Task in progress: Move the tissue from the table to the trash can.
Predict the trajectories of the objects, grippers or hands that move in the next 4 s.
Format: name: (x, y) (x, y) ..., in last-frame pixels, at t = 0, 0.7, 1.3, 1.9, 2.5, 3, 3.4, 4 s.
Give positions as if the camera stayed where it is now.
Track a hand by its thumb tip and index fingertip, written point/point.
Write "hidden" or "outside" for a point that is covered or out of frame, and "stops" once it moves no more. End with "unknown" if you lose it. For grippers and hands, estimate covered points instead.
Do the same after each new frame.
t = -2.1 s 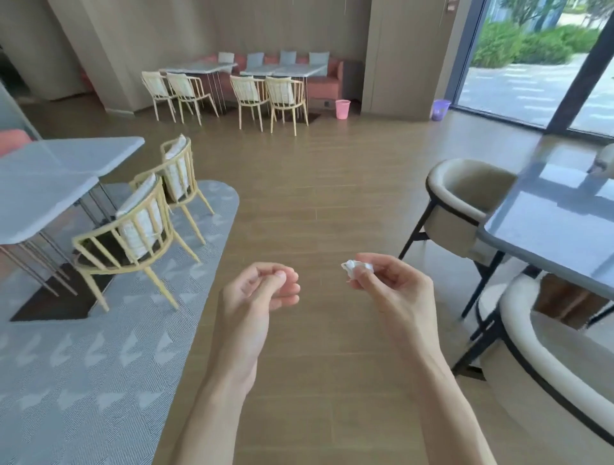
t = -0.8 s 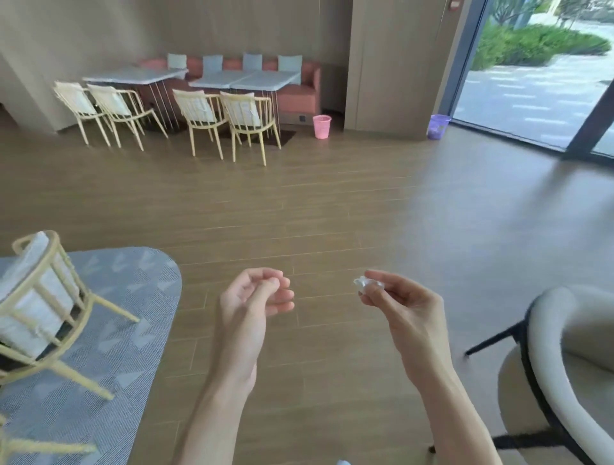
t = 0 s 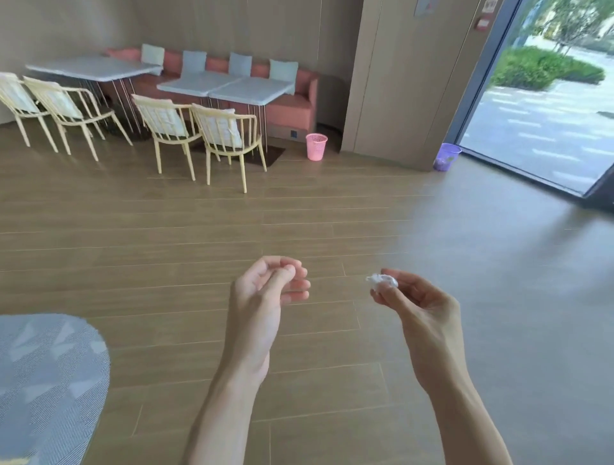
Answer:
crumpled white tissue: (381, 281) (346, 129) (332, 92) (332, 74) (323, 72) (318, 78) (318, 98) (319, 117)
left hand: (284, 273)/(300, 274) (314, 123)/(320, 120) (315, 85)/(319, 82) (317, 69)/(320, 69) (309, 68)/(312, 66) (309, 73)/(311, 73) (314, 93)/(315, 92) (313, 109)/(314, 110)
right hand: (381, 281)/(380, 276) (347, 129)/(346, 127) (331, 92)/(331, 92) (332, 74)/(331, 73) (323, 72)/(322, 71) (318, 79)/(318, 78) (319, 99)/(317, 97) (321, 116)/(322, 118)

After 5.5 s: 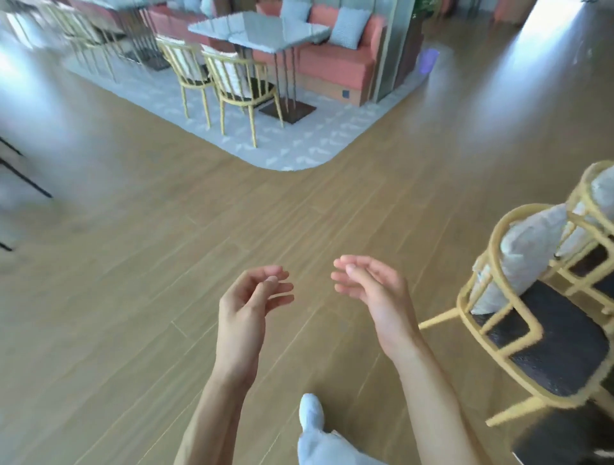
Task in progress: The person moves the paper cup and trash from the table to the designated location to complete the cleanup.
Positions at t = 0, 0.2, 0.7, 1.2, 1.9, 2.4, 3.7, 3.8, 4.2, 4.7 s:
left hand: (268, 282)/(281, 276) (196, 220)/(206, 212) (82, 128)/(92, 126) (20, 44)/(28, 43) outside outside outside outside outside outside
right hand: (351, 270)/(342, 265) (274, 202)/(265, 199) (146, 124)/(136, 121) (68, 56)/(58, 53) (21, 14)/(13, 11) (0, 4)/outside outside outside outside outside

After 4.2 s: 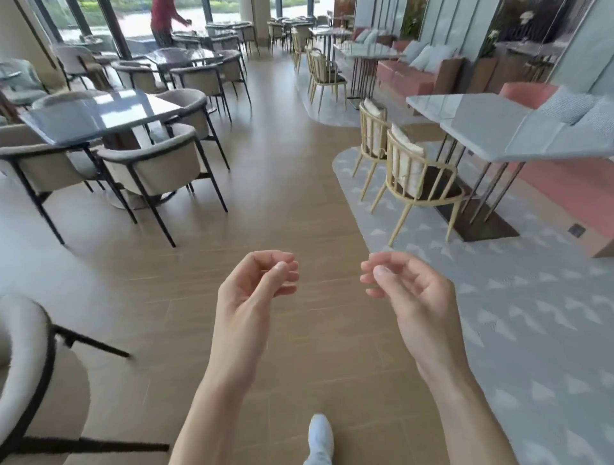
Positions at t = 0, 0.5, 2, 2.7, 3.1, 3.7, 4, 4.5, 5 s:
left hand: (283, 265)/(296, 265) (261, 109)/(268, 109) (261, 37)/(263, 40) (266, 28)/(268, 29) (271, 19)/(273, 20) (271, 17)/(273, 17) (276, 18)/(278, 19) (280, 12)/(281, 11) (275, 8)/(277, 7)
right hand: (375, 269)/(369, 264) (317, 121)/(312, 116) (282, 42)/(280, 39) (286, 35)/(285, 33) (286, 22)/(285, 23) (284, 21)/(283, 22) (289, 23)/(288, 23) (289, 14)/(289, 15) (283, 13)/(282, 12)

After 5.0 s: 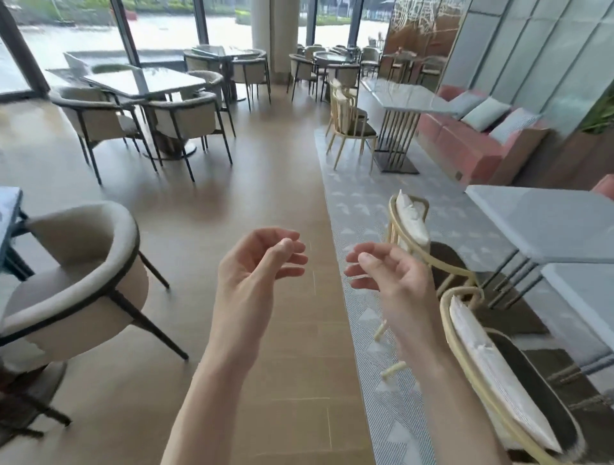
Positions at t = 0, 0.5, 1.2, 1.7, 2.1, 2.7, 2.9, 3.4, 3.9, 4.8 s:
left hand: (287, 243)/(301, 242) (292, 120)/(297, 121) (281, 74)/(284, 75) (281, 50)/(284, 50) (286, 36)/(287, 38) (280, 31)/(281, 32) (279, 28)/(280, 29) (286, 27)/(287, 28) (291, 28)/(292, 29) (322, 14)/(323, 15)
right hand: (365, 256)/(355, 252) (332, 138)/(327, 135) (301, 83)/(299, 81) (301, 60)/(298, 58) (298, 47)/(296, 47) (290, 37)/(289, 38) (291, 33)/(290, 34) (295, 33)/(294, 33) (299, 31)/(298, 32) (328, 16)/(328, 16)

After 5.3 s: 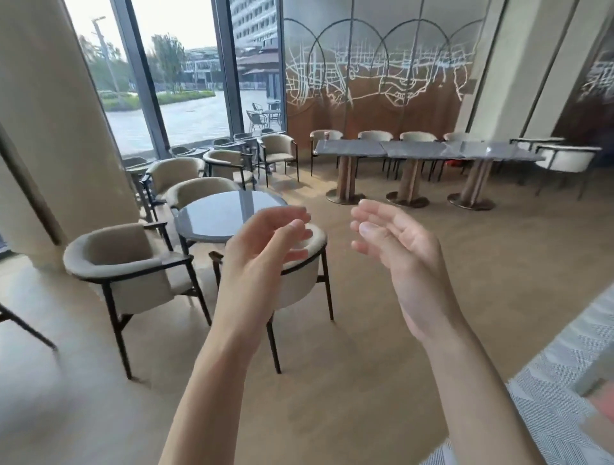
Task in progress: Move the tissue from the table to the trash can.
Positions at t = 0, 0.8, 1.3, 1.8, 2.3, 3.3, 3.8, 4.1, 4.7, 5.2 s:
left hand: (296, 226)/(311, 218) (433, 118)/(435, 119) (429, 125)/(431, 126) (452, 122)/(453, 124) (465, 119)/(467, 119) (481, 121)/(482, 121) (482, 120)/(483, 120) (482, 125)/(484, 124) (481, 143)/(483, 142) (477, 143)/(478, 143)
right hand: (364, 226)/(360, 204) (466, 120)/(464, 117) (457, 126)/(456, 125) (472, 124)/(472, 125) (488, 123)/(487, 122) (496, 123)/(497, 122) (496, 123)/(497, 121) (495, 126)/(495, 124) (491, 145)/(490, 144) (484, 150)/(485, 149)

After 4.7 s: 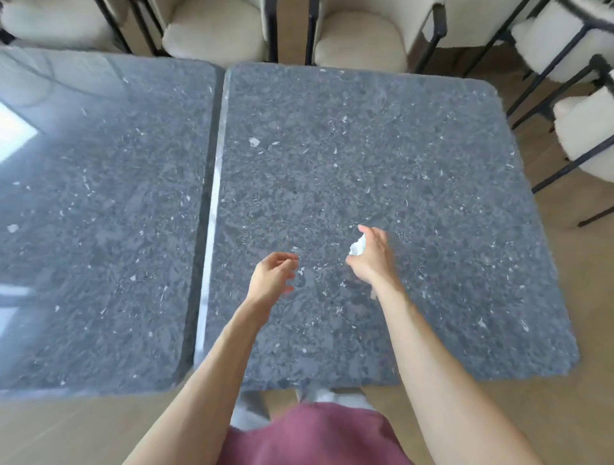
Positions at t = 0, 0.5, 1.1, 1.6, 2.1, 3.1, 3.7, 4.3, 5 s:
crumpled white tissue: (358, 246) (315, 273) outside hidden hidden hidden hidden hidden hidden
left hand: (290, 265)/(297, 262) (251, 289)/(257, 286) outside unknown
right hand: (350, 260)/(358, 230) (314, 279)/(313, 286) outside unknown

